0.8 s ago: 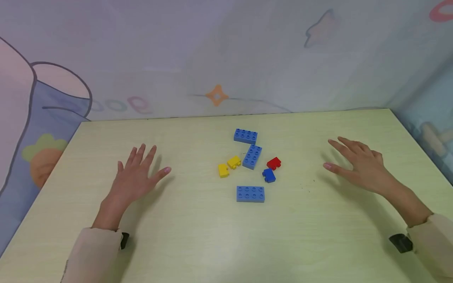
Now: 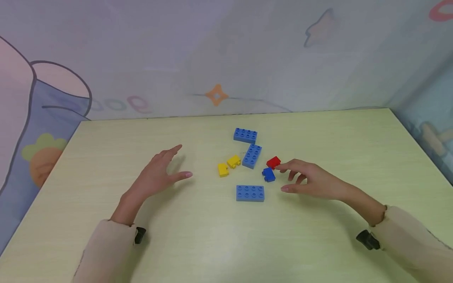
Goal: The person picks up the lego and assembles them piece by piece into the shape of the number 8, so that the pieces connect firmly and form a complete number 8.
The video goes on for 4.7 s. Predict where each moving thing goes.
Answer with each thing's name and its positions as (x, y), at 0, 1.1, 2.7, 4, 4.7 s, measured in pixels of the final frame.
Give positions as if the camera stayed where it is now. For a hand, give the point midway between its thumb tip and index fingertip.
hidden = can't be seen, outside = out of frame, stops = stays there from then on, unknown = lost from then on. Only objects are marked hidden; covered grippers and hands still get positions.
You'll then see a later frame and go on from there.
small yellow brick: (223, 170) (223, 170) (221, 169) (234, 182) (238, 187)
left hand: (187, 158) (220, 163) (224, 169) (233, 180) (236, 185)
right hand: (275, 178) (256, 191) unknown

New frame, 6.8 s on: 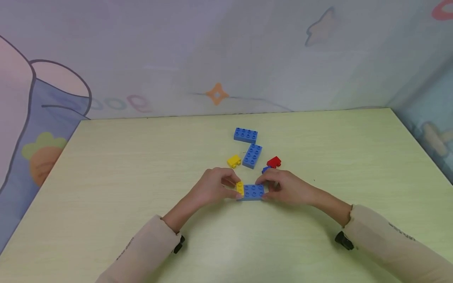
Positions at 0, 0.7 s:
right hand: (256, 189) (263, 172)

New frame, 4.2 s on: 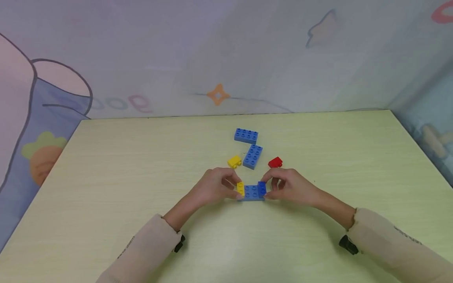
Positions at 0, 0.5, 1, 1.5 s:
right hand: (259, 187) (260, 187) (260, 186) (262, 163)

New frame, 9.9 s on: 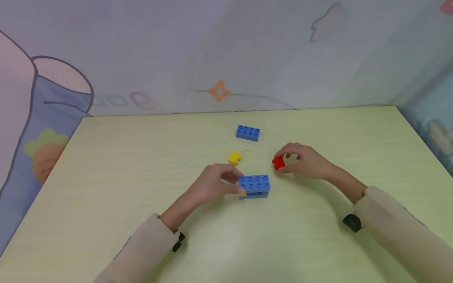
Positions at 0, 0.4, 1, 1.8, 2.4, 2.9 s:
small red brick: hidden (277, 164) (270, 174) (267, 178) stops

